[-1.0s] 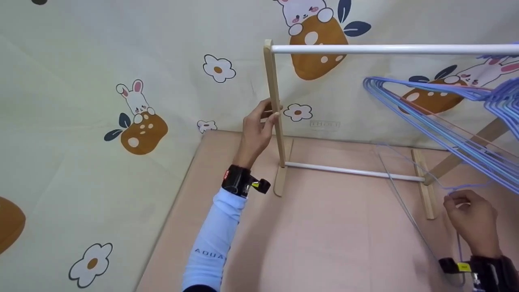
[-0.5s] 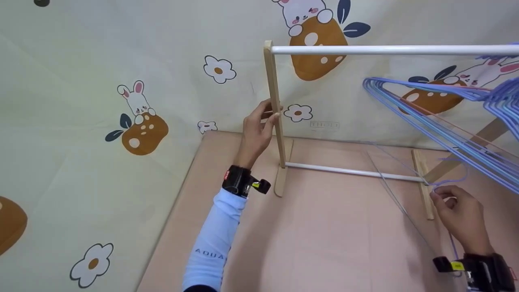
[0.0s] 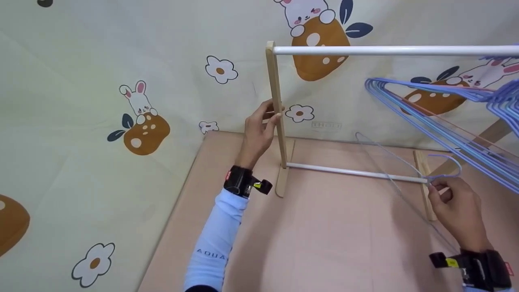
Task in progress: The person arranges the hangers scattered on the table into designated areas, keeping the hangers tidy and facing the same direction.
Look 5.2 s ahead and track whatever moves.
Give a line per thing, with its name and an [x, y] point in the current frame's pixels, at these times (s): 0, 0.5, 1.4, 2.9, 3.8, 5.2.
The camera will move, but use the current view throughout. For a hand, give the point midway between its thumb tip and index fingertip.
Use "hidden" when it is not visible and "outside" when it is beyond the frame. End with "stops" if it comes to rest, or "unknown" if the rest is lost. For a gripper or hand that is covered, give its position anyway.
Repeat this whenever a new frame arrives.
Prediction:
light blue wire hanger: [412, 187] [416, 171] [431, 153] [461, 120] [452, 126] hidden
right hand: [428, 190] [434, 174] [460, 148] [509, 110] [486, 114] unknown

